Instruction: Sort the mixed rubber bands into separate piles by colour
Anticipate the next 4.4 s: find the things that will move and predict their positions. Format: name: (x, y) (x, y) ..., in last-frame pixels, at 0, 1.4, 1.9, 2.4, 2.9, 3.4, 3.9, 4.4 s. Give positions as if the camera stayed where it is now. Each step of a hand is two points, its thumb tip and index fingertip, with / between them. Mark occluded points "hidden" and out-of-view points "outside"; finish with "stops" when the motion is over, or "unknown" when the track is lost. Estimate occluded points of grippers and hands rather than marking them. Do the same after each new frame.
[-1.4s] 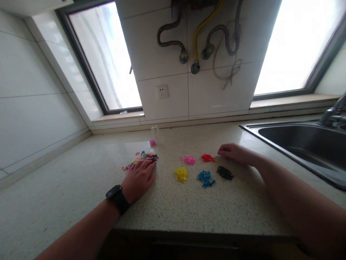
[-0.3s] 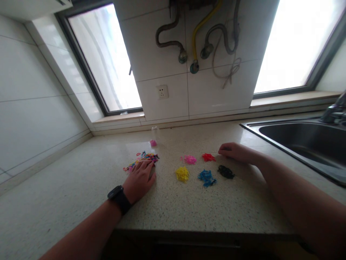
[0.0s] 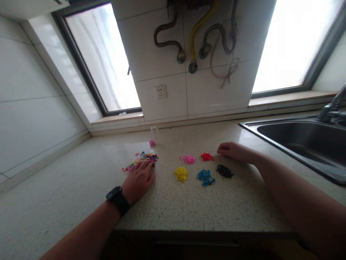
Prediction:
pink rubber band: hidden hidden hidden hidden hidden (146, 162) (148, 162) (173, 183)
left hand: (153, 173)/(156, 163) (154, 173)/(159, 165) (149, 171)/(153, 163) (148, 167)/(151, 164) (147, 165)/(149, 164) (146, 164)/(147, 162) (147, 164)/(147, 163) (170, 182)/(171, 183)

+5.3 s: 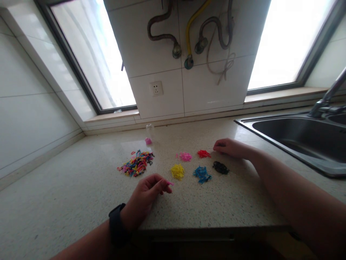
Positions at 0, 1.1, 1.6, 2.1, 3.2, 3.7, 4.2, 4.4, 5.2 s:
pink rubber band: (170, 183) (174, 181) (175, 181) (187, 161) (191, 158) hidden hidden hidden hidden
left hand: (167, 181)/(168, 187) (172, 180)/(170, 188) (173, 184)/(171, 191) (174, 189)/(172, 196) (174, 192)/(174, 198) (172, 193)/(172, 198) (150, 172)/(153, 167) (150, 172)/(153, 168) (150, 173)/(152, 165)
right hand: (213, 150)/(215, 153) (179, 185)/(177, 178) (180, 182)/(180, 181) (190, 162)/(190, 162) (193, 159)/(193, 158) (200, 150)/(200, 151) (212, 142)/(212, 145) (211, 143)/(212, 146) (210, 146)/(210, 148)

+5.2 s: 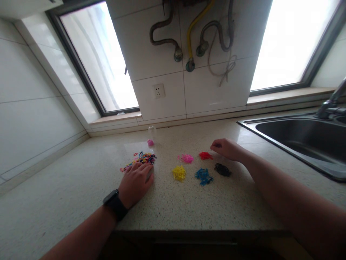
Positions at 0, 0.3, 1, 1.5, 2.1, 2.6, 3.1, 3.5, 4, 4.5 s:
left hand: (152, 174)/(154, 167) (152, 174)/(155, 166) (154, 173)/(155, 172) stops

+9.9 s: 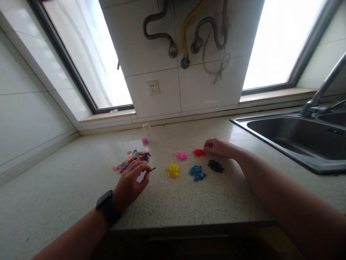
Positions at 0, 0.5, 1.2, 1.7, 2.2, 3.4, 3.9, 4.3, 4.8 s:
black rubber band: (154, 168) (156, 165) (157, 168) (156, 171) (156, 173) (159, 168) (163, 169) (166, 169) (172, 173)
left hand: (148, 173)/(152, 172) (148, 173)/(155, 168) (151, 176)/(156, 172) (149, 176)/(155, 176) (149, 178)/(156, 177) (152, 180)/(160, 172) (154, 184)/(165, 172) (156, 186)/(168, 172) (159, 190)/(174, 176)
right hand: (204, 149)/(205, 151) (204, 149)/(205, 150) (203, 150)/(205, 151) (203, 150)/(205, 150) (204, 150)/(205, 150) (203, 150)/(205, 151) (203, 150)/(205, 151) (199, 145)/(198, 146) (174, 177)/(174, 176)

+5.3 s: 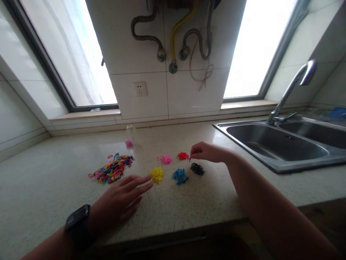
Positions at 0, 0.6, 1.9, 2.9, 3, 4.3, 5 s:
small bunch of pink and yellow rubber bands: hidden hidden hidden (108, 159) (109, 158) (187, 149) (193, 153)
left hand: (138, 196)/(155, 185) (138, 197)/(154, 187) (112, 167)/(116, 160) (108, 163)/(110, 159) (108, 163)/(109, 159) (187, 148)/(186, 148) (192, 154)/(189, 154)
right hand: (191, 157)/(192, 159) (197, 162)/(202, 164) (193, 153)/(196, 156) (193, 153)/(196, 156) (193, 153)/(195, 156) (193, 152)/(194, 154) (193, 152)/(193, 154)

